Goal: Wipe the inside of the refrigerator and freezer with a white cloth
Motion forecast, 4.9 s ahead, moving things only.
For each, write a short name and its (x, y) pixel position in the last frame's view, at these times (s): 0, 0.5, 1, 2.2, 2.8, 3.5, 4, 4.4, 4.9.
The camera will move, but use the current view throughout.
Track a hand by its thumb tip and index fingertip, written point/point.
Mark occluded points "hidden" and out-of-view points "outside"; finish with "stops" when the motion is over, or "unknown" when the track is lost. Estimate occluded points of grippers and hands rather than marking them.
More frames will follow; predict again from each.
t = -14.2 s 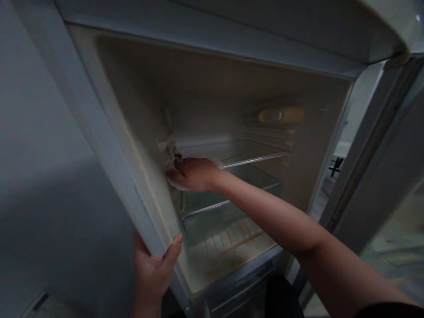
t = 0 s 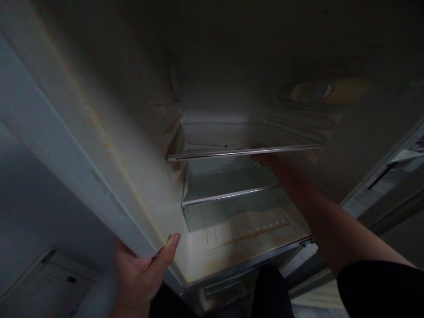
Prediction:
white cloth: hidden hidden (192, 178) (202, 175) (261, 170) (205, 209) (289, 188) (272, 204) (253, 222)
left hand: (178, 234)/(154, 215) (178, 232)/(151, 213) (180, 232)/(149, 208) (178, 230)/(149, 209) (178, 230)/(148, 209) (179, 230)/(146, 208) (179, 230)/(146, 209) (180, 230)/(146, 206) (181, 230)/(145, 205)

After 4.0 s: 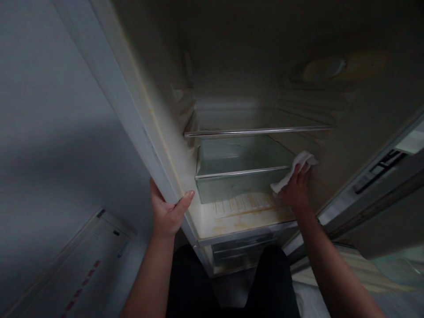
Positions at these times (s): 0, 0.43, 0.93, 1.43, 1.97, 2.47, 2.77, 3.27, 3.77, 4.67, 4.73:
white cloth: (294, 171) (276, 185) (257, 201) (259, 200) (259, 224) (295, 308) outside (234, 284) (313, 205) (237, 227) (232, 226)
clear green-tinted crisper drawer: (245, 178) (245, 178) (245, 178) (247, 179) (253, 204) (258, 224) stops
left hand: (193, 192)/(168, 175) (194, 191)/(168, 172) (194, 192)/(168, 172) (193, 192)/(167, 172) (194, 192)/(169, 171) (205, 237)/(161, 219) outside/(301, 264) (227, 251)/(224, 250) (243, 152)/(243, 170) (191, 184)/(143, 160) (191, 184)/(144, 161)

